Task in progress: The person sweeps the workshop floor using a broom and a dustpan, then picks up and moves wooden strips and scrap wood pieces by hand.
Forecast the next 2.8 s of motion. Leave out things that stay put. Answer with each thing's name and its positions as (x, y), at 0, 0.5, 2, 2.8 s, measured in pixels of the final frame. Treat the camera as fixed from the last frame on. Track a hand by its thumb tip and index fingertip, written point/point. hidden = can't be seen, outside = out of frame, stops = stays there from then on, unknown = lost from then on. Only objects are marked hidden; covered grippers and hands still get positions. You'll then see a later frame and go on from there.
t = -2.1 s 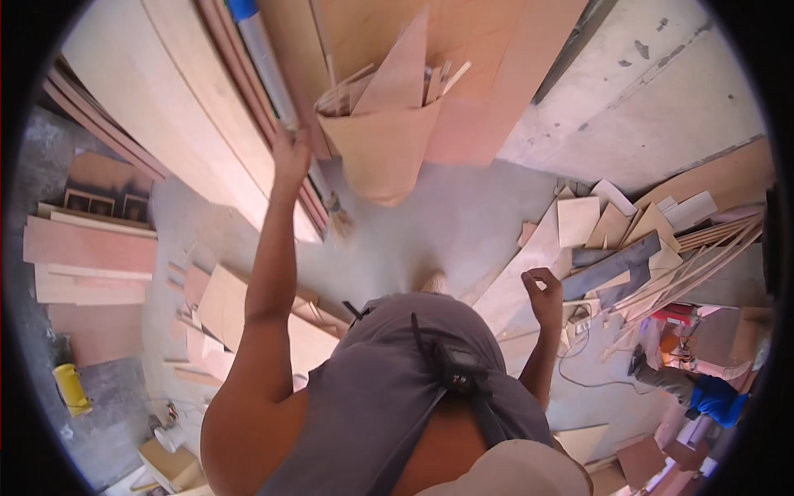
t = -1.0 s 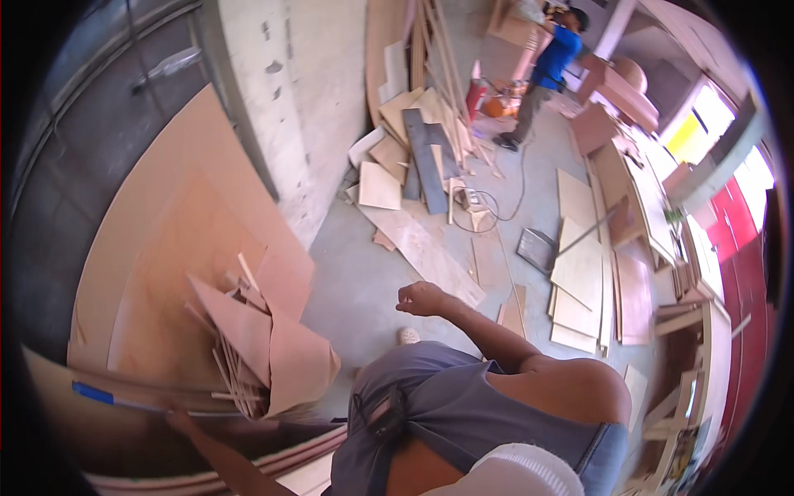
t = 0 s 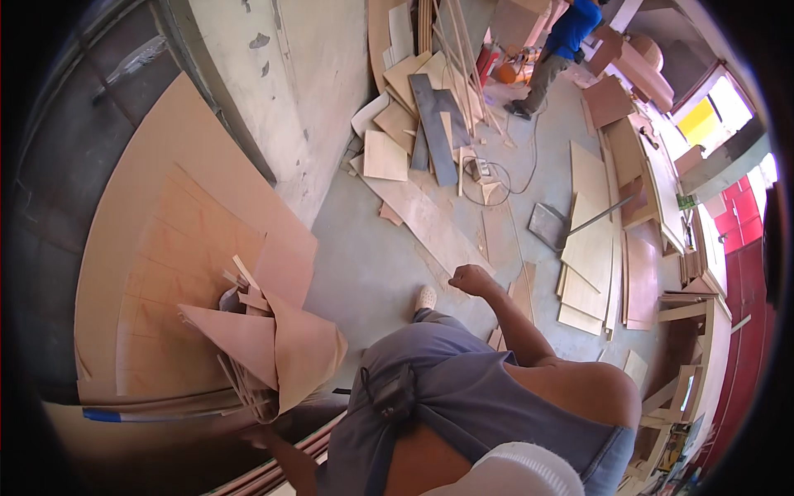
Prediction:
bundle of long wooden strips: (465, 56) (465, 56) (465, 56) outside
left hand: (243, 417)/(242, 423) (340, 374)/(342, 381) (384, 91)/(381, 90) (399, 76)/(394, 78)
right hand: (453, 282)/(458, 281) (455, 228)/(459, 229) (487, 159)/(490, 165) (446, 1)/outside

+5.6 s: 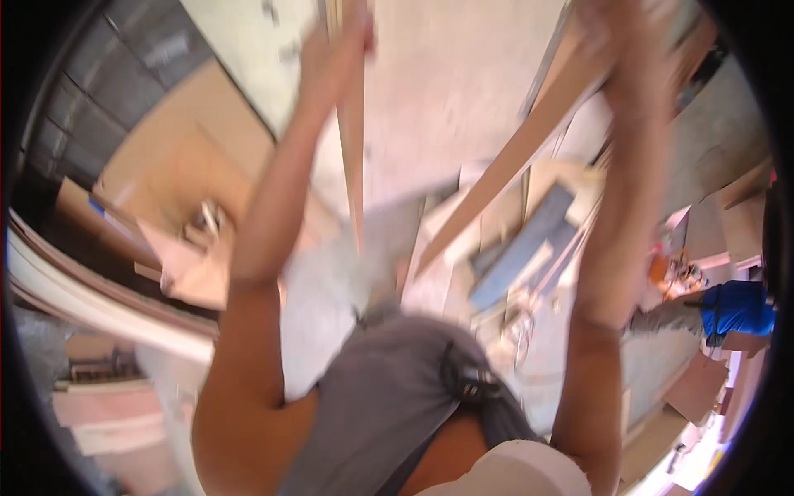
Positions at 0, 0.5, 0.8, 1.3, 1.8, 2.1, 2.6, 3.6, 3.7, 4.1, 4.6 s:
bundle of long wooden strips: (527, 139) outside outside (350, 85) (286, 77) (294, 4) (271, 99) (306, 127) (312, 134) (341, 133) (342, 119)
left hand: (361, 21)/(363, 37) (344, 69)/(349, 52) (367, 79)/(372, 54) (362, 152)/(362, 113) (332, 147)/(341, 128) (331, 145)/(333, 135) (313, 154)/(314, 143) (306, 80)/(306, 86) (316, 81)/(315, 85) (336, 121)/(338, 114) (358, 155)/(354, 147)
right hand: (597, 9)/(588, 16) outside/(415, 15) outside outside unknown

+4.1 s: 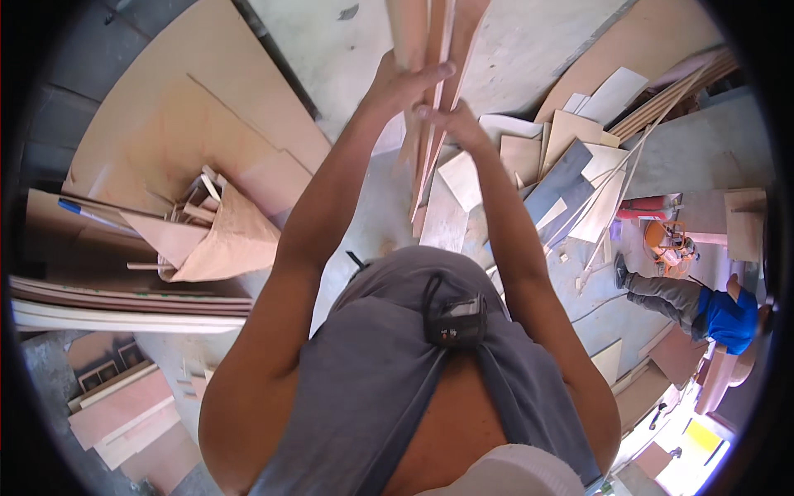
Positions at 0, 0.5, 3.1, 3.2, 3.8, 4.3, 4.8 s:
bundle of long wooden strips: (431, 81) (417, 61) (441, 47) (452, 43) (436, 60) (388, 78) (368, 88)
left hand: (447, 70)/(435, 58) (441, 108)/(431, 95) (478, 73)/(475, 33) (494, 68)/(491, 24) (466, 123)/(452, 74) (408, 161)/(401, 128) (390, 159)/(388, 129)
right hand: (418, 117)/(423, 98) (416, 147)/(419, 110) (520, 165)/(520, 163) (506, 166)/(512, 159) (428, 180)/(444, 159) (400, 191)/(404, 175) (380, 190)/(391, 158)

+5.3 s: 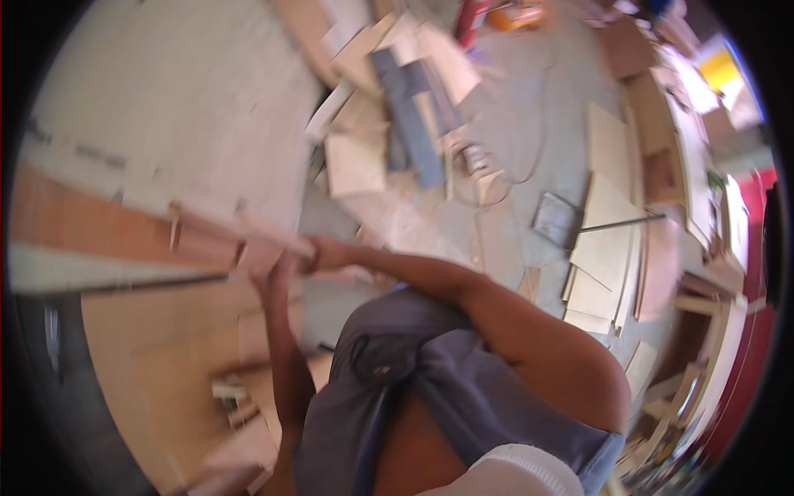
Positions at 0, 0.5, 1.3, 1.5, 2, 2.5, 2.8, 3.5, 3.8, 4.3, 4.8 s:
bundle of long wooden strips: (205, 242) (251, 314) (212, 286) (210, 268) (268, 223) (306, 220) (314, 207) (310, 171) (314, 152) (323, 132) (329, 133)
left hand: (287, 250)/(275, 240) (327, 286)/(317, 285) (284, 262)/(276, 253) (279, 246)/(271, 238) (308, 247)/(302, 236) (325, 246)/(313, 235) (324, 249)/(312, 241) (323, 233)/(316, 230) (326, 214)/(319, 212) (331, 193)/(323, 193) (334, 180)/(325, 182)
right hand: (304, 272)/(297, 247) (316, 308)/(301, 272) (288, 293)/(290, 254) (336, 292)/(345, 264) (456, 338)/(463, 339) (468, 324)/(472, 323) (484, 307)/(487, 307) (473, 273)/(480, 275) (470, 269)/(477, 271) (472, 291)/(478, 295) (474, 292)/(479, 296)

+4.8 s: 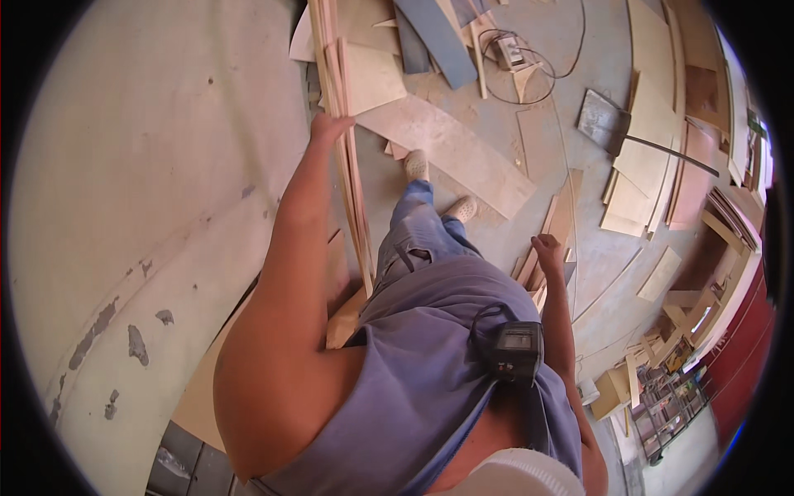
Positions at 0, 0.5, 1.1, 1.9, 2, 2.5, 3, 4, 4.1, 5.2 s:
bundle of long wooden strips: (337, 93) (339, 117) (364, 164) stops
long pale flexible plywood sheet: (453, 149) (453, 149) (453, 149) (453, 149) (453, 149) (453, 149) (453, 149) (453, 167) (453, 167) (508, 104)
small brown rectangular plywood piece: (541, 139) (541, 139) (541, 139) (541, 139) (541, 139) (541, 139) (541, 139) (538, 138) (536, 138) (613, 235)
left hand: (350, 121)/(337, 122) (333, 98)/(306, 90) (351, 234)/(346, 238) (414, 200)/(402, 191) (415, 196)/(405, 188) (392, 197)/(388, 198) (477, 213)/(465, 214) (445, 171)/(441, 176) (446, 171)/(442, 176) (514, 142)/(514, 141)
right hand: (533, 238)/(537, 238) (532, 253)/(537, 252) (526, 232)/(531, 228) (510, 287)/(510, 288) (507, 281)/(510, 282) (550, 228)/(552, 225) (558, 206)/(560, 207) (537, 164)/(553, 161) (537, 164)/(552, 161) (616, 240)/(615, 243)

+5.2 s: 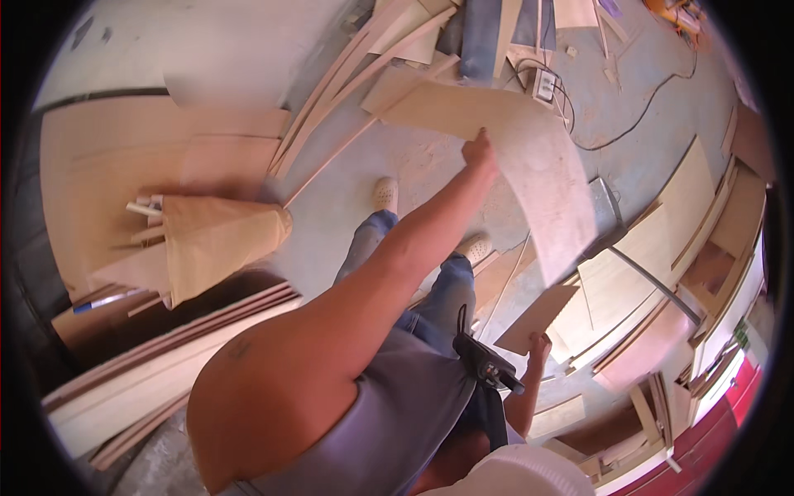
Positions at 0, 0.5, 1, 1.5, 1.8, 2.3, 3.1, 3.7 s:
long pale flexible plywood sheet: (511, 126) (525, 17) outside (336, 31) (367, 88) stops
small brown rectangular plywood piece: (536, 319) (539, 306) (560, 265) (564, 242) (552, 247) (460, 108) (344, 49) (344, 49)
left hand: (483, 124)/(485, 130) (450, 22)/(455, 23) (286, 41)/(297, 41) (291, 54)/(307, 52) (379, 95)/(391, 107) (276, 159)/(284, 165) (320, 130)/(321, 134) (367, 92)/(362, 100)
right hand: (535, 332)/(532, 336) (536, 338)/(539, 341) (554, 302)/(556, 306) (572, 279)/(580, 287) (558, 279)/(564, 291) (463, 114)/(466, 118) (550, 263)/(548, 271) (571, 177)/(574, 184)

